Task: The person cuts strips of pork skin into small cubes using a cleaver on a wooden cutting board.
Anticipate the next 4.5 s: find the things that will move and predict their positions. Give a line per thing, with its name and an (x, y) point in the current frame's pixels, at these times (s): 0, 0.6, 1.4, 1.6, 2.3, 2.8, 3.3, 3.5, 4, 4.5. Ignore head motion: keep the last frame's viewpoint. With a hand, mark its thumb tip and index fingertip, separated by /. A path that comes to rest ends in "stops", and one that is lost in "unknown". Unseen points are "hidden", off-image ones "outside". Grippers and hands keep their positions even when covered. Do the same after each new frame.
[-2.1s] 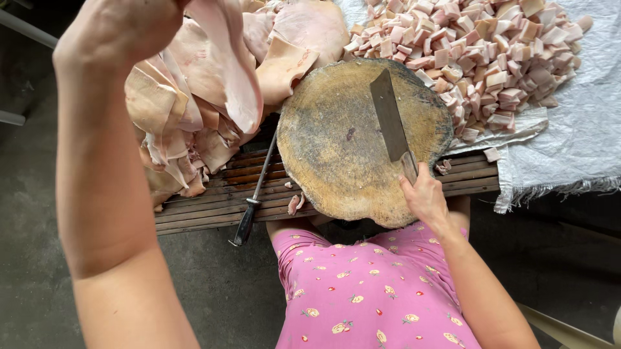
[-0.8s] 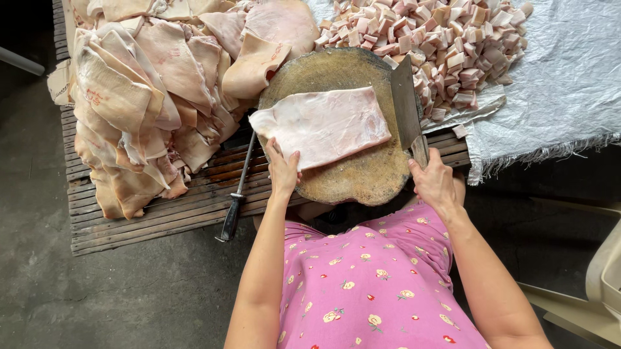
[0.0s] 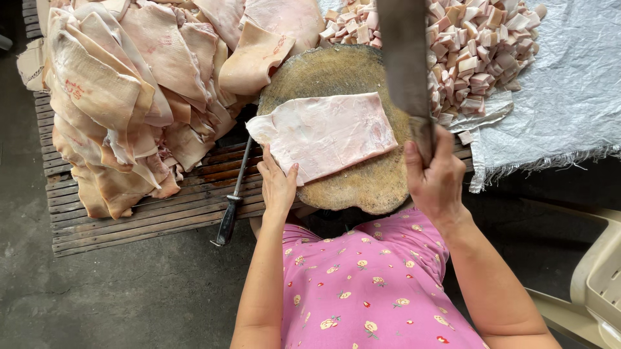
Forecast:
steel cleaver: (406, 63) (369, 110) (401, 86) (382, 115) (378, 74) (357, 79) (367, 128) (375, 124) (382, 86) (359, 104)
left hand: (297, 167)/(265, 145) (356, 124)/(347, 98) (347, 127)/(354, 120) (346, 126)/(351, 118) (334, 116)/(329, 101) (338, 126)/(341, 118) (334, 130)/(336, 119) (336, 124)/(336, 115) (326, 101)/(315, 87) (337, 115)/(334, 95)
right hand: (408, 149)/(421, 140) (381, 156)/(396, 151) (405, 165)/(419, 158) (398, 172)/(411, 164) (380, 155)/(394, 152) (374, 136)/(381, 132) (386, 179)/(401, 171) (392, 177)/(404, 178) (398, 161)/(411, 153) (375, 155)/(388, 150)

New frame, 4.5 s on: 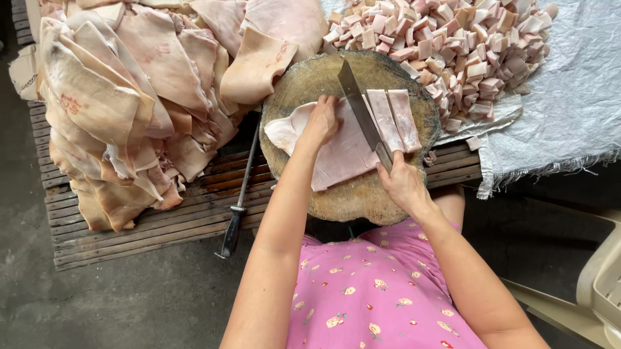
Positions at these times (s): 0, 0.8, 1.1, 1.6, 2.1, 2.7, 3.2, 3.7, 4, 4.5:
steel cleaver: (362, 112) (392, 83) (374, 131) (381, 74) (344, 121) (361, 91) (358, 136) (364, 138) (358, 121) (327, 122)
pale pink slab of pork skin: (332, 143) (329, 148) (331, 147) (328, 143) (326, 150) (325, 152) (321, 154) (324, 142) (325, 147) (319, 146)
left hand: (338, 122)/(336, 101) (328, 141)/(338, 126) (325, 140)/(338, 126) (320, 119)/(311, 90) (326, 123)/(320, 104) (320, 143)/(324, 131) (311, 150)/(316, 136) (303, 119)/(297, 112) (310, 125)/(304, 118) (314, 131)/(304, 112)
right hand: (378, 165)/(392, 159) (408, 175)/(419, 164) (394, 185)/(407, 178) (397, 173)/(410, 161) (362, 172)/(375, 165) (383, 161)/(395, 154) (380, 189)/(393, 187) (385, 194)/(398, 192) (375, 180)/(386, 178) (346, 176)/(360, 169)

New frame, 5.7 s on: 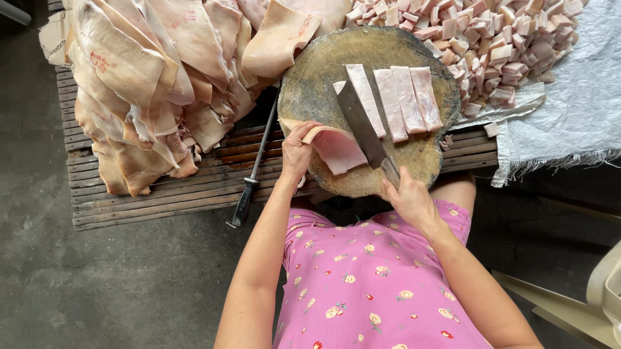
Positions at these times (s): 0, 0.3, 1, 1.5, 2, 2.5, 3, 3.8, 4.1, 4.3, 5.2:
steel cleaver: (363, 128) (374, 122) (339, 121) (349, 93) (370, 102) (360, 134) (360, 66) (297, 82) (316, 109) (327, 101) (342, 144)
pale pink slab of pork skin: (330, 146) (341, 136) (330, 136) (337, 149) (337, 150) (332, 140) (318, 135) (311, 140) (312, 143) (307, 150) (268, 143)
left hand: (311, 138)/(318, 124) (324, 115)/(332, 103) (308, 122)/(305, 108) (323, 134)/(327, 125) (320, 140)/(322, 129) (310, 121)/(310, 104) (281, 119)/(275, 109) (307, 126)/(305, 120) (300, 126)/(294, 117) (300, 139)/(298, 129) (280, 134)/(280, 124)
right hand: (385, 183)/(398, 178) (394, 177)/(406, 175) (359, 165)/(373, 157) (365, 145)/(375, 142) (382, 185)/(397, 173) (386, 189)/(397, 185) (353, 166)/(368, 155) (323, 135)/(337, 126) (340, 157)/(353, 154) (352, 161)/(362, 157) (368, 198)/(379, 197)

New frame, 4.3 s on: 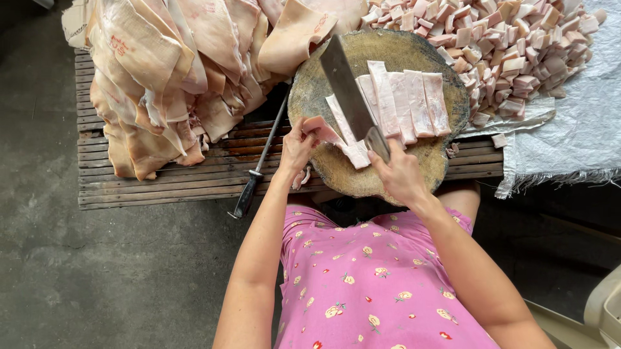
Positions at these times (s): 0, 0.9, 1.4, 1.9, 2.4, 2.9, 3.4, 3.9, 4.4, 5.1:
steel cleaver: (349, 92) (358, 137) (453, 104) (396, 121) (378, 124) (369, 135) (443, 119) (420, 106) (422, 110) (411, 91)
pale pink slab of pork skin: (330, 136) (303, 117) (340, 130) hidden hidden hidden hidden hidden hidden hidden
bunch of pork skin strips: (401, 106) (401, 106) (401, 106) (370, 111) (353, 117) (344, 122) (334, 117) stops
tapered pork skin strip: hidden hidden hidden (323, 137) (320, 105) (314, 96) (375, 91) (391, 113) (390, 116) (390, 119)
left hand: (316, 130)/(315, 120) (301, 120)/(302, 111) (325, 122)/(311, 109) (312, 122)/(312, 120) (322, 102)/(320, 97) (311, 88)/(313, 84) (371, 90)/(368, 82) (371, 120)/(369, 108) (366, 119)/(367, 112) (363, 127)/(366, 118)
right hand: (370, 153)/(379, 150) (381, 191)/(391, 192) (454, 168)/(467, 170) (404, 175)/(418, 174) (390, 184)/(399, 181) (384, 196)/(392, 190) (435, 177)/(446, 175) (426, 175)/(438, 168) (425, 169)/(439, 162) (421, 148)/(438, 141)

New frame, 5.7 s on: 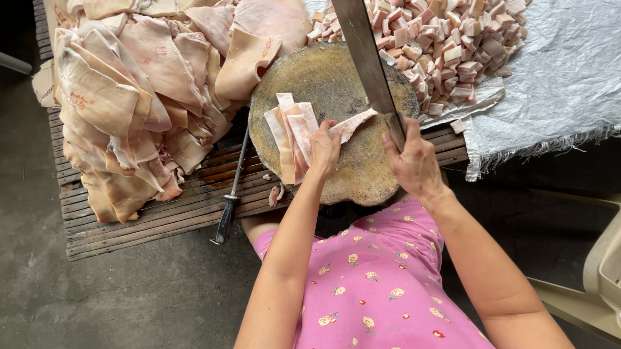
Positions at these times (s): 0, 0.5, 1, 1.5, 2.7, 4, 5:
steel cleaver: (367, 56) (366, 90) (361, 97) (350, 103) (408, 78) (373, 80) (360, 95)
tapered pork skin strip: (348, 126) (347, 128) (350, 126) (350, 127) (364, 118) hidden hidden
straight pork skin strip: hidden hidden hidden hidden (314, 139) (314, 157) (325, 151)
left hand: (340, 132)/(334, 124) (337, 128)/(332, 125) (342, 124)/(338, 124) (342, 124)/(341, 122) (368, 137)/(346, 108) (314, 119)/(312, 116) (324, 136)/(301, 134)
right hand: (385, 140)/(396, 133) (387, 143)/(400, 137) (382, 148)/(396, 145) (375, 149)/(389, 144) (408, 143)/(416, 146) (388, 125)/(400, 124) (384, 134)/(394, 128)

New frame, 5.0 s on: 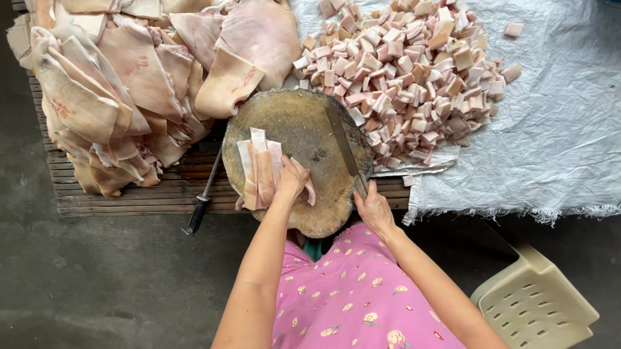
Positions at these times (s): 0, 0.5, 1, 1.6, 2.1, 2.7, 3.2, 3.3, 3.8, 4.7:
steel cleaver: (343, 145) (344, 146) (346, 156) (358, 159) (336, 149) (356, 148) (338, 155) (346, 155) (334, 162) (329, 218)
bunch of pork skin strips: (260, 170) (260, 170) (260, 170) (260, 170) (260, 170) (260, 170) (260, 170) (260, 170) (260, 170) (270, 181)
straight pork skin strip: (305, 183) (305, 185) (312, 172) (325, 159) (321, 166) (324, 171) (326, 175) (327, 175) (326, 178) (333, 177)
left hand: (306, 168)/(286, 160) (308, 172)/(285, 163) (317, 169)/(307, 154) (309, 155)/(308, 145) (311, 160)/(308, 151) (315, 165)/(314, 158) (317, 168)/(317, 162) (318, 169)/(317, 162) (319, 172)/(321, 163) (283, 202)/(264, 187)
right hand: (356, 192)/(368, 184) (357, 195)/(370, 187) (359, 202)/(372, 194) (360, 209)/(375, 203) (347, 202)/(359, 198) (349, 211)/(362, 206) (345, 224)/(359, 215) (340, 222)/(354, 216) (339, 231)/(352, 223) (354, 260)/(364, 247)

